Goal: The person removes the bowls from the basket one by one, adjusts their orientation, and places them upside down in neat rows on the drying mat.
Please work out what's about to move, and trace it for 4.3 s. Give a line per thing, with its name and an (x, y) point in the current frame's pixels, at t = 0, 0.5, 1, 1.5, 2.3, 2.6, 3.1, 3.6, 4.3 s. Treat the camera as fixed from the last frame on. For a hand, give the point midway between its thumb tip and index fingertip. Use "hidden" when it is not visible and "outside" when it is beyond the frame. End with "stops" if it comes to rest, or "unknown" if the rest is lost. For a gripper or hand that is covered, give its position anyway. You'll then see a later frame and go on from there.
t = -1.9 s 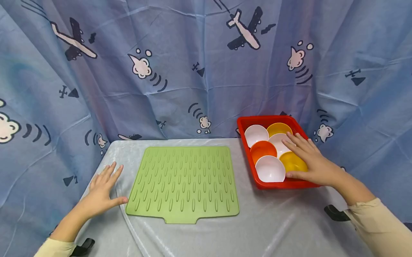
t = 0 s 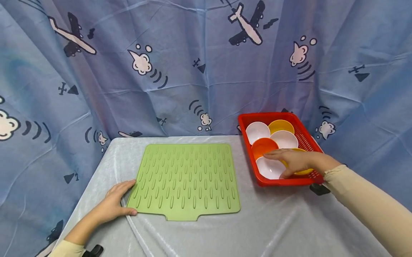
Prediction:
small white bowl: (270, 168) (270, 166) (273, 153) (260, 148) (227, 162) (223, 164) (219, 168) (215, 173) (210, 178)
left hand: (144, 195) (145, 195) (145, 195) (145, 195) (152, 183) (166, 173) (189, 171) (202, 176) (207, 178)
right hand: (277, 167) (277, 166) (278, 152) (265, 149) (234, 162) (229, 164) (226, 168) (222, 174) (218, 179)

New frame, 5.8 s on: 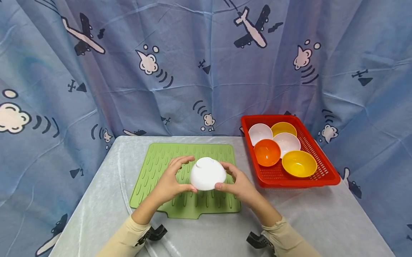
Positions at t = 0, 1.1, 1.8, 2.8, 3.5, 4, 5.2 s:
small white bowl: (208, 174) (175, 150) (159, 150) stops
left hand: (203, 175) (173, 152) (160, 151) (162, 146) stops
right hand: (222, 173) (188, 151) (173, 149) (172, 152) (173, 151) (209, 131) (272, 147)

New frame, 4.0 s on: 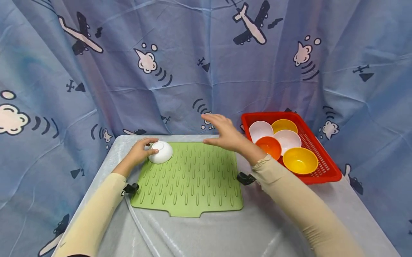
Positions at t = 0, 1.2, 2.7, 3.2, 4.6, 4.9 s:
small orange bowl: (270, 148) (268, 150) (269, 131) (241, 144) (211, 177) (210, 177)
left hand: (165, 144) (165, 145) (166, 146) (166, 145) (182, 152) (194, 164)
right hand: (209, 129) (273, 144) (274, 132) (246, 145) (217, 177) (217, 177)

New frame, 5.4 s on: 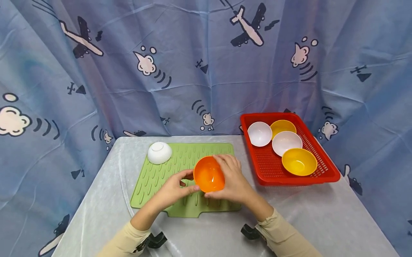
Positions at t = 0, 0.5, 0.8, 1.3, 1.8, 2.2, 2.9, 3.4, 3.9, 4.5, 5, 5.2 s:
small orange bowl: (209, 175) (208, 176) (205, 174) (205, 178) (206, 179) (204, 178) (203, 177) (202, 176) (200, 162) (195, 149) stops
left hand: (206, 178) (205, 179) (203, 177) (202, 183) (203, 182) (200, 178) (200, 177) (199, 176) (198, 161) (194, 148) stops
right hand: (215, 175) (214, 176) (216, 170) (220, 173) (219, 176) (218, 175) (216, 176) (215, 175) (212, 160) (207, 148) stops

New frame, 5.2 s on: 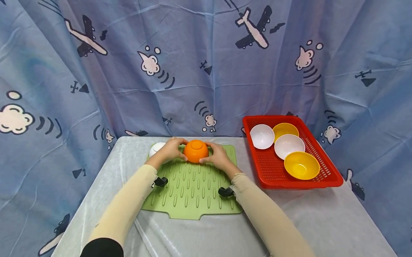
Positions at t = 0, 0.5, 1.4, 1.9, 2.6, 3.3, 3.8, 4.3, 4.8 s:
small white bowl: (262, 136) (262, 136) (262, 136) (262, 136) (262, 136) (261, 137) (260, 137) (261, 135) (266, 120)
left hand: (196, 151) (195, 154) (203, 147) stops
right hand: (209, 151) (208, 153) (208, 153) (206, 146) (264, 116) (270, 136) (269, 137) (269, 135) (273, 122)

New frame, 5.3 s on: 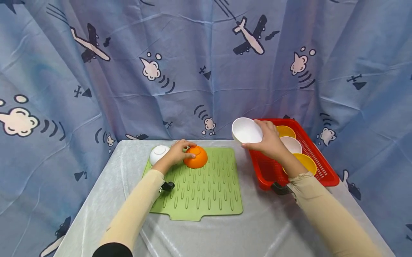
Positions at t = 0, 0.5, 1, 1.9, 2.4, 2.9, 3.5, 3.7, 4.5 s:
small white bowl: (247, 131) (221, 158) (212, 166) (208, 173) (206, 171) (209, 175) (209, 177) (211, 174) (215, 175)
left hand: (203, 151) (203, 150) (203, 148) (205, 174) (202, 171) (205, 178) (205, 177) (205, 176) (212, 175)
right hand: (255, 132) (228, 159) (221, 166) (217, 174) (224, 163) (222, 172) (222, 178) (224, 174) (230, 174)

